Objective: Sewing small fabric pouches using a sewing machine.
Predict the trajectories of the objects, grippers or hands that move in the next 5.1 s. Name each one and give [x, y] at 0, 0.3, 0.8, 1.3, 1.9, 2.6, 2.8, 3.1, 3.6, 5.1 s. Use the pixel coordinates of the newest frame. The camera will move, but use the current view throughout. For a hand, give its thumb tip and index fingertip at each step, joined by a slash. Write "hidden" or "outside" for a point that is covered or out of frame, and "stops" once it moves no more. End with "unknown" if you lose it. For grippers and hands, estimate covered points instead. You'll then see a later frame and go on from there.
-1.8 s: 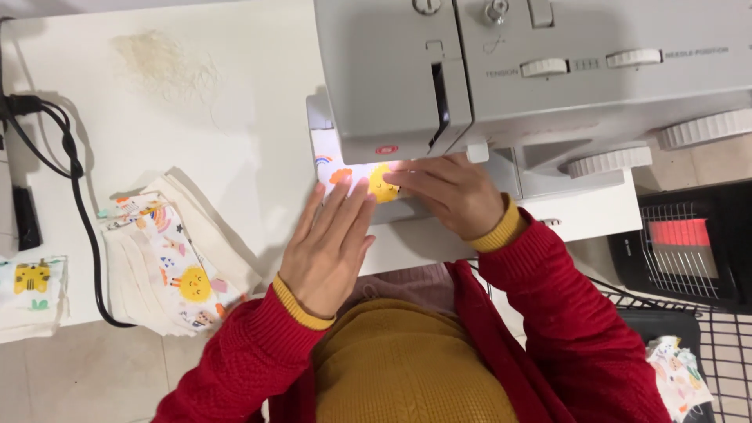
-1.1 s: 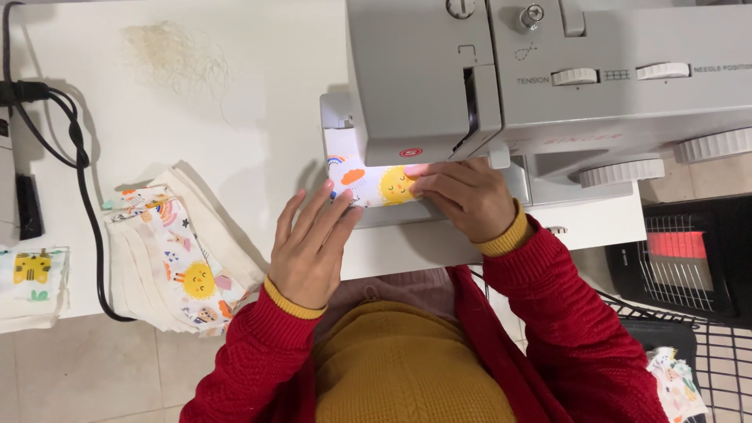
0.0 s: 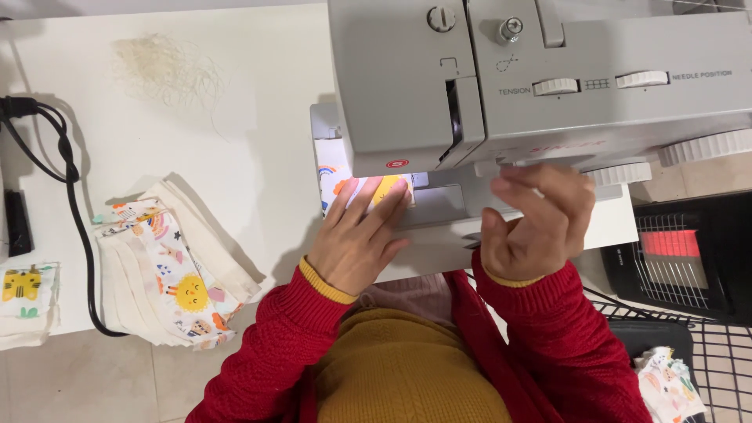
sun-print fabric pouch: [362, 182] [364, 181] [364, 181] [365, 178] [361, 180] [353, 167] [347, 162] [343, 159] [338, 148] [335, 135]
left hand: [403, 242]/[390, 211] [405, 242]/[396, 202] [405, 241]/[402, 197] [406, 241]/[403, 199] [403, 236]/[401, 189] [403, 239]/[387, 186] [401, 237]/[387, 183] [404, 234]/[385, 178] [401, 224]/[383, 176] [353, 219]/[321, 144]
right hand: [476, 198]/[491, 190] [498, 185]/[489, 176] [488, 195]/[481, 182] [495, 193]/[492, 182] [434, 199]/[414, 176] [431, 199]/[410, 178] [434, 200]/[411, 177] [439, 198]/[414, 174] [494, 207]/[485, 194] [489, 174]/[469, 160]

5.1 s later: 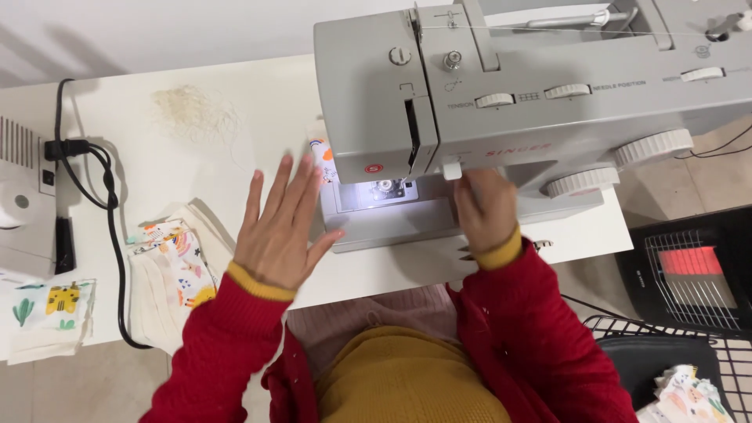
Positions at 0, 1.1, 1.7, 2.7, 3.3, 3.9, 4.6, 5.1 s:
sun-print fabric pouch: [325, 159] [352, 209] [291, 261] [272, 290] [323, 300] [292, 282] [251, 252] [251, 252]
dark metal thread snips: [469, 253] [480, 265] [428, 273] [198, 374] [208, 408] [226, 324] [194, 290] [230, 300]
left hand: [345, 232]/[313, 168] [333, 171]/[307, 188] [250, 251]/[242, 271] [248, 290]/[250, 299] [318, 319]/[314, 287] [215, 298]/[229, 309] [214, 270]/[225, 284] [202, 212]/[205, 222]
right hand: [468, 188]/[449, 176] [480, 271]/[476, 256] [454, 254]/[451, 246] [284, 288]/[286, 233] [328, 276]/[325, 255] [306, 249]/[295, 235] [249, 265]/[268, 250] [270, 274]/[287, 253]

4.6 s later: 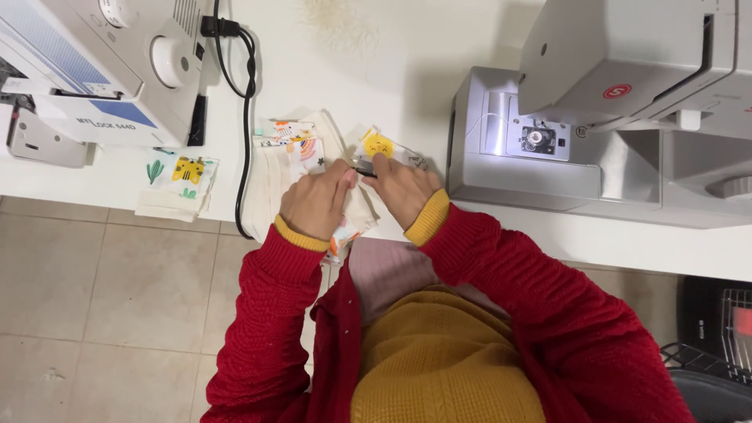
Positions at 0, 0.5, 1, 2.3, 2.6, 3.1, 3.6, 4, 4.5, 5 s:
sun-print fabric pouch: [385, 155] [385, 155] [385, 155] [493, 183] [492, 179] [502, 167] [514, 167] [513, 164] [518, 156] [510, 153]
dark metal thread snips: [365, 169] [390, 190] [440, 242] [518, 213] [515, 208] [514, 195] [536, 196] [565, 188] hidden hidden
left hand: [348, 169]/[349, 187] [349, 111]/[344, 123] [329, 23]/outside [493, 138]/[481, 131] [471, 114]/[468, 108] [419, 78]/[430, 77] [479, 169]/[508, 147] [495, 182]/[518, 145] [504, 174]/[520, 136] [499, 170]/[521, 137]
right hand: [366, 180]/[386, 172] [382, 195]/[401, 182] [434, 250]/[448, 231] [527, 210]/[527, 174] [519, 211]/[530, 172] [506, 191]/[533, 151] [542, 189]/[547, 156] [570, 166]/[576, 157] [562, 167]/[567, 159] [558, 214]/[562, 206]

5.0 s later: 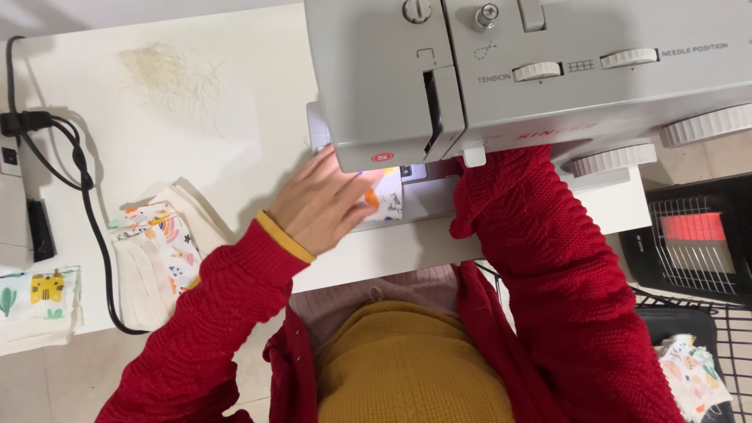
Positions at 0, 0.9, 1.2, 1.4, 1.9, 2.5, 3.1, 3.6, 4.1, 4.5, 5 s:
sun-print fabric pouch: [376, 194] [377, 193] [383, 198] [383, 198] [382, 199] [381, 196] [380, 198] [374, 198] [376, 199] [375, 200] [363, 184]
dark metal thread snips: hidden hidden hidden hidden hidden hidden [512, 240] [500, 250] [494, 247] [497, 248] [411, 245]
left hand: [373, 211]/[382, 174] [378, 216]/[381, 173] [386, 224]/[388, 178] [382, 224]/[387, 180] [381, 224]/[385, 178] [383, 225]/[386, 171] [385, 229]/[388, 175] [381, 229]/[385, 173] [384, 231]/[388, 175] [383, 231]/[387, 175] [380, 257]/[377, 195]
right hand: [470, 202]/[472, 192] [477, 203]/[476, 195] [477, 198]/[476, 190] [474, 196]/[473, 188] [458, 145]/[455, 138] [448, 158]/[444, 146] [495, 177]/[482, 168] [499, 193]/[470, 170] [499, 196]/[468, 174] [503, 199]/[471, 173] [425, 225]/[395, 198]

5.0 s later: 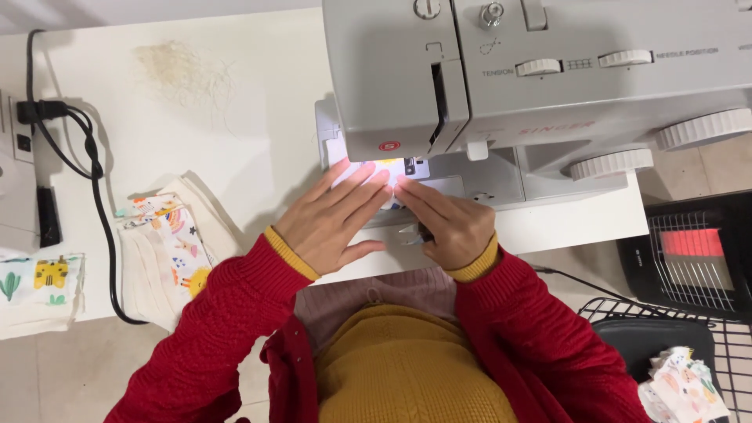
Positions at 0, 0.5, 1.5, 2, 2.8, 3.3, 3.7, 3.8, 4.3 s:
sun-print fabric pouch: [371, 174] [367, 173] [362, 173] [367, 171] hidden hidden hidden hidden [339, 126]
dark metal thread snips: [416, 234] [415, 233] [415, 228] [440, 233] [495, 244] [500, 246] [491, 210] [494, 183] [452, 157]
left hand: [385, 245]/[385, 184] [385, 245]/[386, 184] [381, 239]/[394, 173] [380, 226]/[391, 168] [382, 210]/[377, 172] [383, 210]/[385, 166] [381, 192]/[367, 153] [377, 172]/[370, 126] [367, 197]/[357, 160]
right hand: [430, 216]/[402, 187] [431, 213]/[405, 186] [434, 205]/[408, 176] [438, 205]/[408, 172] [509, 191]/[480, 170] [512, 192]/[482, 168] [486, 206]/[469, 193] [483, 154]/[478, 162] [456, 126]/[452, 127]

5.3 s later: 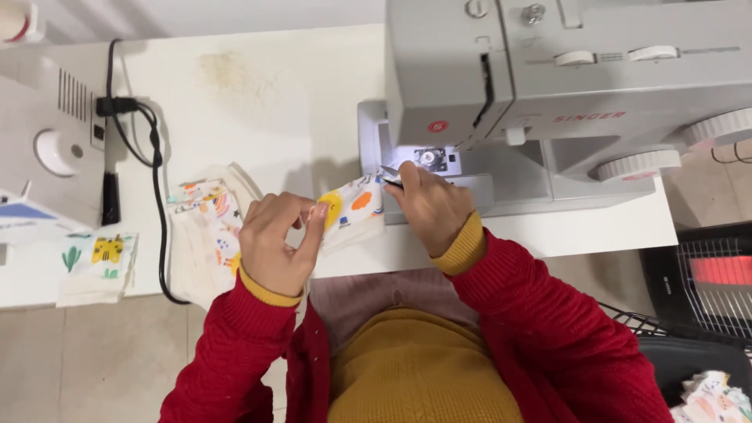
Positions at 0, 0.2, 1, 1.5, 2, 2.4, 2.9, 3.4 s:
sun-print fabric pouch: [350, 211] [346, 212] [389, 231] [395, 201] [390, 222] [382, 219] [377, 228] [398, 260]
dark metal thread snips: [392, 177] [385, 177] [459, 192] [427, 173] [415, 202] [401, 206] [417, 209] [409, 296]
left hand: [320, 204]/[314, 215] [319, 206]/[312, 216] [361, 227]/[359, 221] [357, 200]/[357, 193] [362, 196]/[360, 188] [378, 199]/[376, 190] [347, 160]/[346, 153] [225, 90]/[222, 65]
right hand: [389, 188]/[410, 181] [383, 185]/[403, 182] [418, 209]/[417, 194] [415, 176]/[430, 151] [402, 211]/[420, 196] [385, 218]/[412, 207] [395, 225]/[415, 209] [402, 296]/[397, 267]

